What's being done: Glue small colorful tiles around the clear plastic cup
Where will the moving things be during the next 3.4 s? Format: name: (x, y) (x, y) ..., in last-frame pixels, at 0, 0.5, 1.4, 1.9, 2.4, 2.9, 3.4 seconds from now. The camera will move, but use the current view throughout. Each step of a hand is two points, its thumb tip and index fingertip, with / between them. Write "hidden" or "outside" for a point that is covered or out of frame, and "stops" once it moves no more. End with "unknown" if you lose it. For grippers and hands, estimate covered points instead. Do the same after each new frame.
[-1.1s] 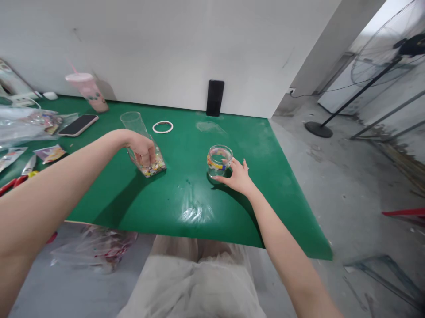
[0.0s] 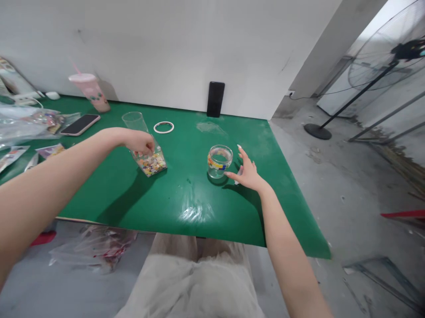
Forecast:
small pink and white glue tube: (239, 175) (239, 175) (242, 181) (232, 186) (225, 177) (228, 164) (227, 173)
left hand: (151, 155)/(148, 157) (183, 162)/(180, 164) (209, 182)/(208, 186) (210, 180)/(215, 186) (208, 180)/(213, 182) stops
right hand: (226, 174)/(238, 147) (239, 190)/(236, 173) (240, 180)/(235, 188) (233, 192)/(226, 185) (226, 182)/(223, 175) (228, 165)/(226, 165) (223, 169)/(219, 174)

